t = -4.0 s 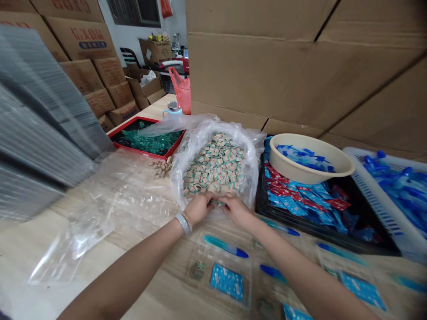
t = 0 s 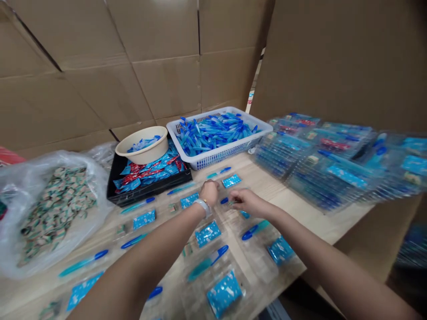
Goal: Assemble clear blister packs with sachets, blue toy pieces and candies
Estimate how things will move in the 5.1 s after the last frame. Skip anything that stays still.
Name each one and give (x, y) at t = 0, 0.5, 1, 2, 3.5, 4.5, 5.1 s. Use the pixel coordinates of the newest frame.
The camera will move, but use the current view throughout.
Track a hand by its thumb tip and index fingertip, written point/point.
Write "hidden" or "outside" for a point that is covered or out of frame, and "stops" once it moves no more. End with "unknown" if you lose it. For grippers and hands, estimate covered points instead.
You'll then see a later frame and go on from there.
small stack of beige-green wrapped candies: (232, 202) (224, 203) (222, 203) (231, 218) stops
left hand: (217, 190)/(220, 191) (215, 189)/(218, 189) (217, 193)/(219, 193) (212, 188)/(216, 191) (211, 184)/(211, 183) (210, 184)/(210, 183) (214, 190)/(217, 190)
right hand: (232, 207)/(232, 206) (228, 207)/(223, 209) (226, 209)/(221, 210) (233, 221)/(230, 220) (218, 190)/(215, 193) (218, 187)/(216, 187) (227, 188)/(224, 186)

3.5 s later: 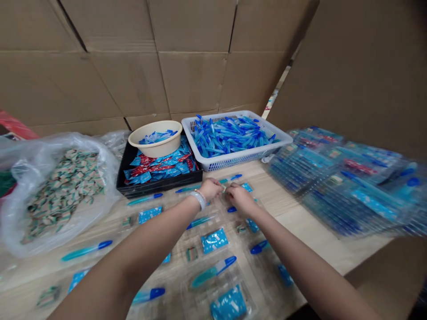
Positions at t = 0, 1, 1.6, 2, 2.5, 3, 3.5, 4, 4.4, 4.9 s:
small stack of beige-green wrapped candies: (241, 228) (241, 228) (241, 228) (248, 231) (249, 227) (246, 228) (242, 230) (240, 234) (238, 237) (245, 236)
left hand: (224, 189)/(223, 188) (222, 189)/(222, 188) (225, 195)/(228, 196) (240, 225)/(241, 226) (244, 234)/(243, 235) (242, 235)/(244, 235) (206, 226)/(211, 228) (196, 231)/(202, 232) (211, 231)/(216, 232) (236, 218)/(242, 214)
right hand: (229, 196)/(226, 198) (229, 192)/(227, 193) (240, 195)/(237, 193) (253, 234)/(248, 232) (253, 231)/(249, 229) (248, 232)/(247, 226) (244, 231)/(248, 225) (247, 237)/(238, 232) (246, 240)/(238, 242) (250, 240)/(245, 239)

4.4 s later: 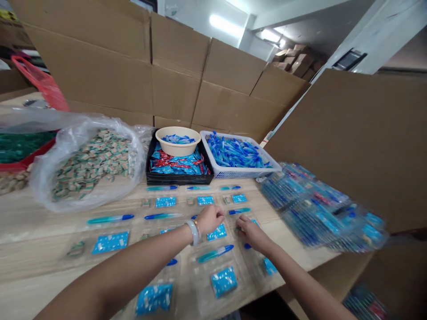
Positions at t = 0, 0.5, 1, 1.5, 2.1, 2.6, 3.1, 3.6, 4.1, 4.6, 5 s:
left hand: (223, 218)/(225, 221) (236, 216)/(240, 214) (239, 226)/(243, 227) (237, 226)/(239, 225) (234, 222)/(239, 220) (210, 210)/(211, 209) (74, 176)/(80, 181) (110, 174)/(112, 168) (111, 171)/(115, 171) (92, 186)/(101, 183) (94, 175)/(99, 177)
right hand: (244, 232)/(239, 232) (247, 232)/(244, 231) (249, 230)/(249, 229) (245, 230)/(240, 231) (244, 229)/(241, 233) (234, 223)/(234, 226) (110, 164)/(116, 172) (119, 175)/(119, 170) (119, 171)/(119, 171) (117, 188)/(113, 186) (114, 174)/(111, 174)

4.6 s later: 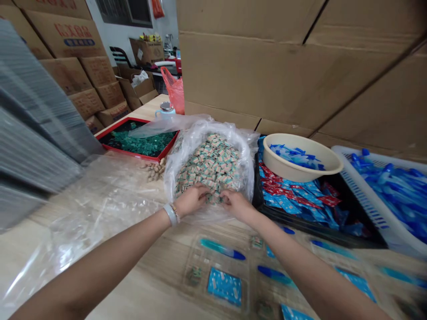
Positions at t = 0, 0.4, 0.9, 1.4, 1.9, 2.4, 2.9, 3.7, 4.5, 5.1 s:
small stack of beige-green wrapped candies: hidden hidden hidden (199, 202) (202, 206) (204, 210) (195, 204) (189, 205) (201, 207) (202, 209)
small stack of beige-green wrapped candies: hidden hidden hidden (217, 192) (210, 208) (210, 210) (207, 201) (202, 207) (208, 207) (208, 211)
left hand: (206, 197)/(212, 195) (208, 184)/(208, 185) (209, 189)/(212, 185) (204, 203)/(206, 200) (201, 206)/(206, 208) (202, 209)/(207, 210) (194, 210)/(199, 209) (185, 209)/(190, 208) (201, 212)/(205, 209) (200, 211)/(205, 210)
right hand: (223, 204)/(219, 200) (222, 186)/(217, 184) (217, 191)/(214, 184) (214, 195)/(210, 193) (209, 211)/(209, 214) (213, 211)/(209, 209) (209, 203)/(206, 204) (203, 207)/(200, 209) (211, 208)/(205, 208) (208, 213)/(201, 208)

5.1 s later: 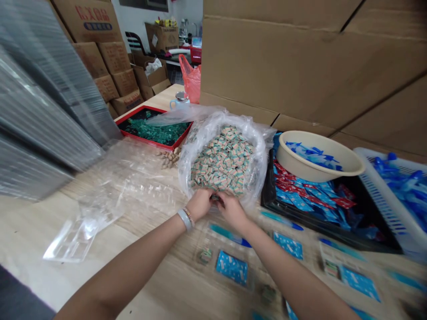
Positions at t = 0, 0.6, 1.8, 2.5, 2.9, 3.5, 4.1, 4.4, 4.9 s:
small stack of beige-green wrapped candies: (213, 197) (212, 195) (216, 190) (225, 195) (217, 193) (223, 200) (223, 204) (221, 202) (209, 196)
small stack of beige-green wrapped candies: (219, 200) (218, 199) hidden (230, 194) (234, 187) (229, 194) (227, 194) (226, 195) (222, 197)
left hand: (212, 199)/(217, 199) (213, 196)/(217, 197) (217, 195)/(219, 194) (226, 202)/(230, 201) (220, 197)/(222, 195) (223, 202)/(227, 200) (223, 209)/(225, 208) (217, 205)/(221, 203) (209, 197)/(213, 195)
right hand: (219, 202)/(213, 197) (218, 201)/(214, 198) (227, 179)/(221, 180) (232, 195)/(226, 192) (231, 188)/(231, 188) (229, 194)/(222, 192) (228, 196)/(222, 191) (229, 195)/(222, 194) (224, 200)/(218, 199)

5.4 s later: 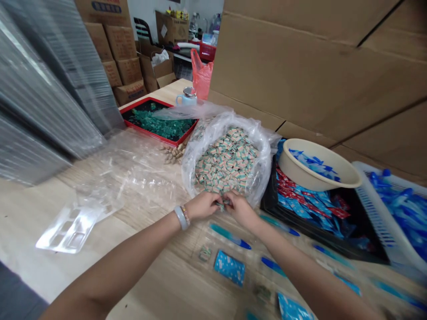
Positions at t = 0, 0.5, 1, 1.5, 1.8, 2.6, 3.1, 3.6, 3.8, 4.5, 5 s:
small stack of beige-green wrapped candies: (220, 204) (209, 189) (209, 197) (208, 198) (214, 197) (319, 290) outside outside outside outside outside
small stack of beige-green wrapped candies: (226, 202) (228, 202) (223, 201) (222, 202) (221, 198) outside hidden outside outside outside outside
left hand: (218, 207)/(224, 207) (211, 192)/(214, 190) (210, 199)/(214, 195) (208, 200)/(214, 198) (212, 200)/(217, 200) (335, 308)/(311, 285) outside outside outside outside outside
right hand: (230, 205)/(222, 203) (229, 203)/(223, 202) (221, 202)/(217, 200) (223, 204)/(216, 201) (219, 202)/(216, 202) outside unknown

